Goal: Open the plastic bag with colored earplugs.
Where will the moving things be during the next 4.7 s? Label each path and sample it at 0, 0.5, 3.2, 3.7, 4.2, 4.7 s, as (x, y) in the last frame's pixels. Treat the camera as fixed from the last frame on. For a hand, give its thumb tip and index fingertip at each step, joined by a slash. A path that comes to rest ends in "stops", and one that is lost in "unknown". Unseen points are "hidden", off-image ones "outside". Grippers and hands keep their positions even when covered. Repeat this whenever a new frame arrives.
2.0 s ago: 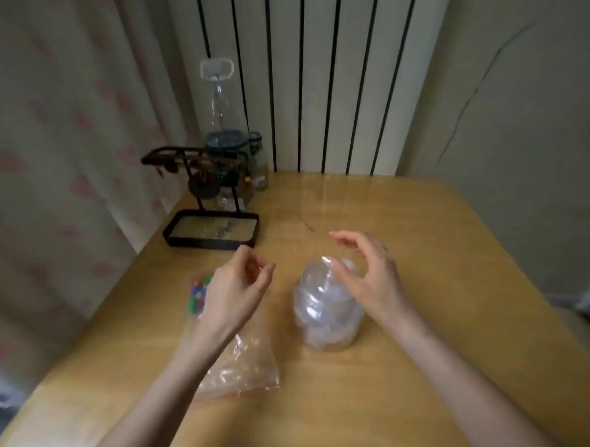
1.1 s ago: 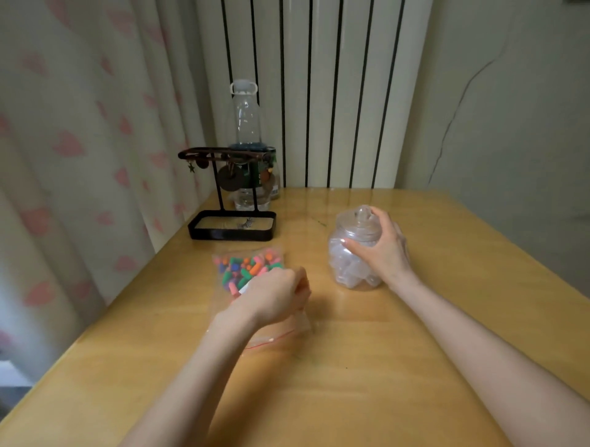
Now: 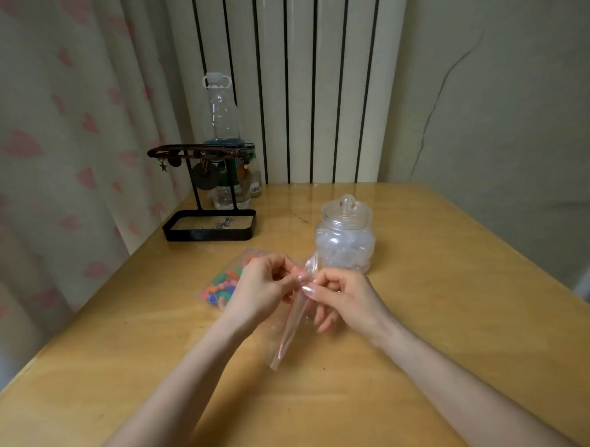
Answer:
clear zip plastic bag: (272, 304) (295, 290) (307, 326) (306, 326) (294, 313) (262, 291)
bunch of colored earplugs: (224, 288) (217, 301) (270, 322) (275, 321) (279, 320) (335, 281)
left hand: (310, 276)/(304, 281) (287, 266)/(282, 265) (279, 269)/(279, 266) (260, 259)/(277, 253) (250, 277)/(262, 247) (213, 276)/(220, 245)
right hand: (305, 292)/(311, 301) (347, 275)/(343, 265) unknown

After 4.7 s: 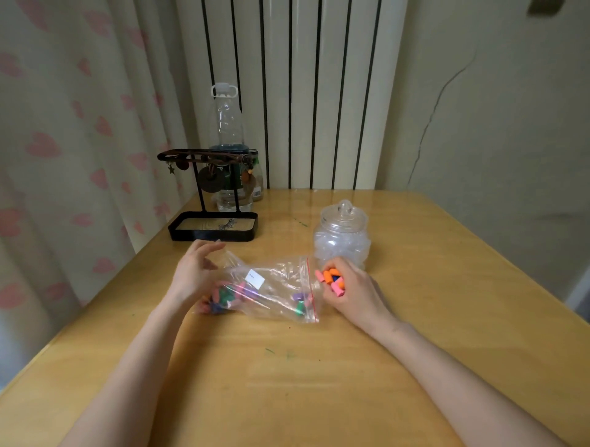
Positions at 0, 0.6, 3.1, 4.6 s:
clear zip plastic bag: (263, 288) (257, 291) (268, 291) (245, 288)
bunch of colored earplugs: (332, 280) (341, 284) (354, 291) (354, 291)
left hand: (217, 274)/(224, 245) (210, 261)/(211, 237) (228, 246)/(236, 254) (198, 251)/(197, 256)
right hand: (322, 286)/(325, 277) (321, 289)/(336, 270) (295, 322)/(303, 307) (287, 309)/(282, 316)

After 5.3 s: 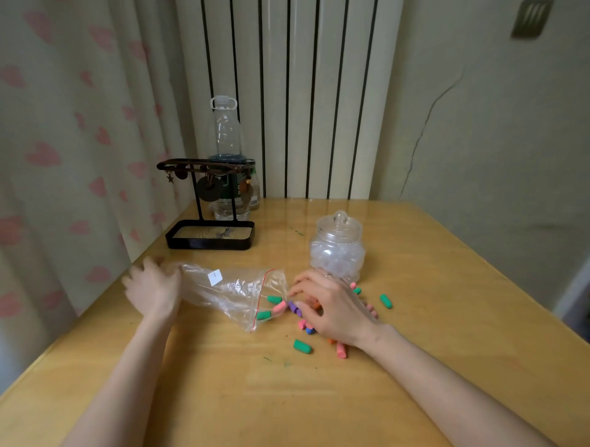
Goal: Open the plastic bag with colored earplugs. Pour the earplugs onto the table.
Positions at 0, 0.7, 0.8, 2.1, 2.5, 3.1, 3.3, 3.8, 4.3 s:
clear zip plastic bag: (232, 292) (216, 295) (214, 295) (196, 293) (187, 291) stops
transparent round jar: (337, 253) (337, 253) (337, 253) (337, 253) (336, 256) (275, 242) (276, 255) (273, 251) (271, 250)
clear jar lid with knob: (339, 225) (339, 225) (339, 225) (339, 225) (339, 225) (313, 218) (306, 220) (318, 230) (308, 263)
bunch of small translucent plastic boxes: (337, 259) (337, 259) (337, 259) (337, 259) (335, 264) (269, 241) (271, 259) (267, 253) (267, 253)
left hand: (170, 270)/(157, 266) (262, 277)/(258, 275) (261, 281)/(258, 271) (245, 273)/(242, 284) (267, 263)/(264, 258) (267, 232)/(240, 209) (244, 230)/(279, 240) (245, 224)/(275, 233) (237, 229)/(277, 234)
right hand: (298, 302)/(292, 299) (279, 302)/(269, 303) (284, 300)/(275, 302) (291, 287)/(289, 283) (316, 237)/(346, 212) (294, 205)/(304, 205) (284, 242)/(294, 208) (299, 255)/(297, 194) (309, 236)/(297, 240)

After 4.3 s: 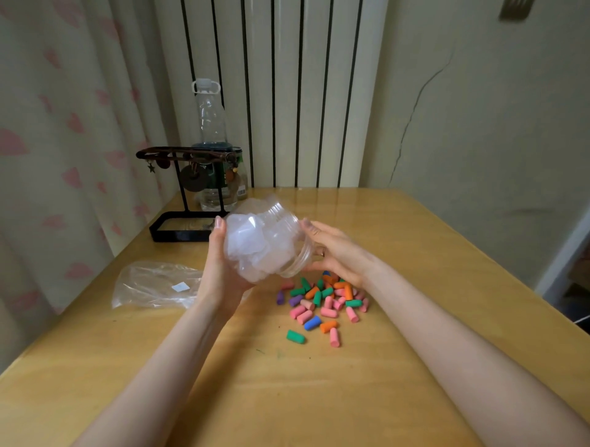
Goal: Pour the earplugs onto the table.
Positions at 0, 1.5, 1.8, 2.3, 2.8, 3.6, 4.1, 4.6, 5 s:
transparent round jar: (261, 241) (295, 235) (304, 244) (279, 215) (248, 230) (237, 247) (259, 236) (270, 213) (261, 221)
clear jar lid with knob: (300, 253) (369, 250) stops
bunch of small translucent plastic boxes: (257, 243) (296, 243) (303, 250) (276, 218) (253, 236) (243, 268) (260, 282) (269, 295) (269, 295)
left hand: (225, 219)/(267, 223) (251, 242)/(270, 253) (261, 254)/(270, 259) (276, 235)/(244, 218) (244, 220)/(223, 195) (219, 224)/(188, 221) (263, 256)/(224, 213) (280, 270)/(232, 226) (282, 264)/(245, 241)
right hand: (300, 224)/(288, 229) (312, 237)/(315, 231) (315, 233)/(318, 232) (316, 227)/(314, 223) (292, 224)/(261, 236) (277, 255)/(274, 244) (249, 252)/(293, 196) (267, 218)/(297, 191) (253, 230)/(290, 183)

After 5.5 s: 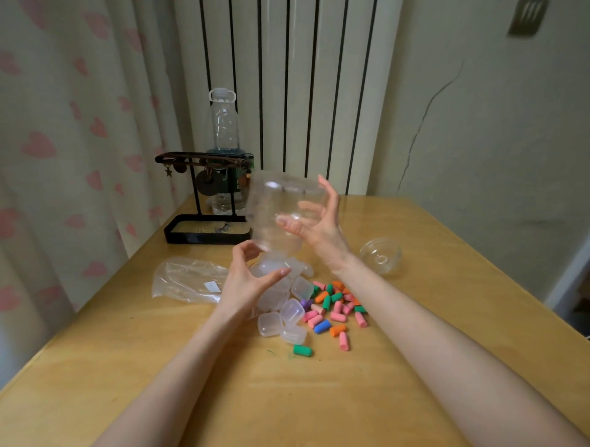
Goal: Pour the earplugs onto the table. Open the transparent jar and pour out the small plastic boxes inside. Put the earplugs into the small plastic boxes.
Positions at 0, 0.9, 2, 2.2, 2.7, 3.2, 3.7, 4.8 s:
transparent round jar: (284, 211) (334, 241) stops
bunch of small translucent plastic boxes: (282, 293) (272, 274) (249, 274) (273, 273) stops
small translucent plastic box: hidden hidden (348, 274) (336, 285) (335, 290) (334, 288) (332, 296) (312, 264)
left hand: (291, 272)/(258, 242) (321, 310)/(320, 282) (302, 270)/(297, 267) (346, 301)/(345, 272) (340, 283)/(343, 282) (340, 291)/(344, 279) (344, 303)/(340, 292) (304, 260)/(316, 256)
right hand: (274, 219)/(316, 179) (315, 263)/(295, 248) (343, 290)/(340, 282) (332, 305)/(335, 293) (330, 305)/(336, 278) (335, 309)/(338, 292) (332, 315)/(343, 305) (341, 337)/(352, 336)

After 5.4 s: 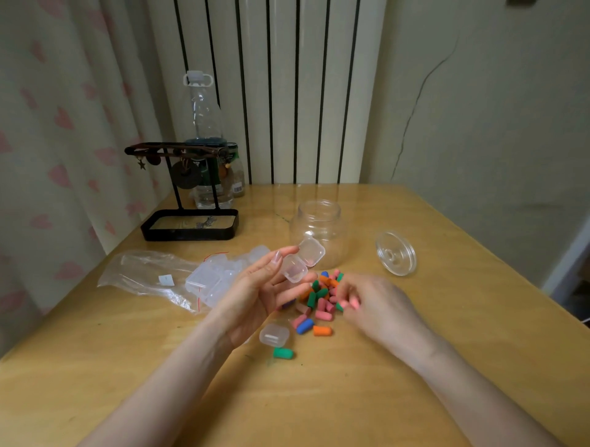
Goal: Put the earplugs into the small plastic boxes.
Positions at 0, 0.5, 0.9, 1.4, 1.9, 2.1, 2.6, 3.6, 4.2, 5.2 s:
small translucent plastic box: (301, 263) (314, 291) (320, 286) (320, 290) (286, 272) (267, 253) (277, 252) (299, 249) stops
small translucent plastic box: (275, 335) (275, 335) (275, 335) (275, 335) (275, 335) (275, 335) (275, 335) (280, 294) (306, 292) (313, 298)
pink foam earplug: (345, 304) (314, 293) (316, 291) (319, 294) (288, 274) (267, 251) (277, 251) (299, 250) stops
pink foam earplug: (355, 302) (334, 289) (336, 273) (318, 279) (288, 269) (267, 248) (277, 248) (299, 246) stops
left hand: (285, 257)/(304, 249) (308, 278)/(331, 273) (312, 268)/(331, 270) (310, 275)/(335, 270) (285, 257)/(297, 270) (282, 249)/(279, 252) (325, 197)/(321, 190) (286, 319)/(288, 282) (313, 304)/(319, 276) (318, 317)/(322, 288)
right hand: (340, 299)/(334, 298) (316, 290)/(312, 283) (332, 271)/(326, 264) (326, 279)/(323, 277) (357, 243)/(354, 222) (335, 309)/(332, 301) (312, 314)/(323, 305) (318, 310)/(317, 302) (309, 288)/(297, 290) (314, 306)/(299, 291)

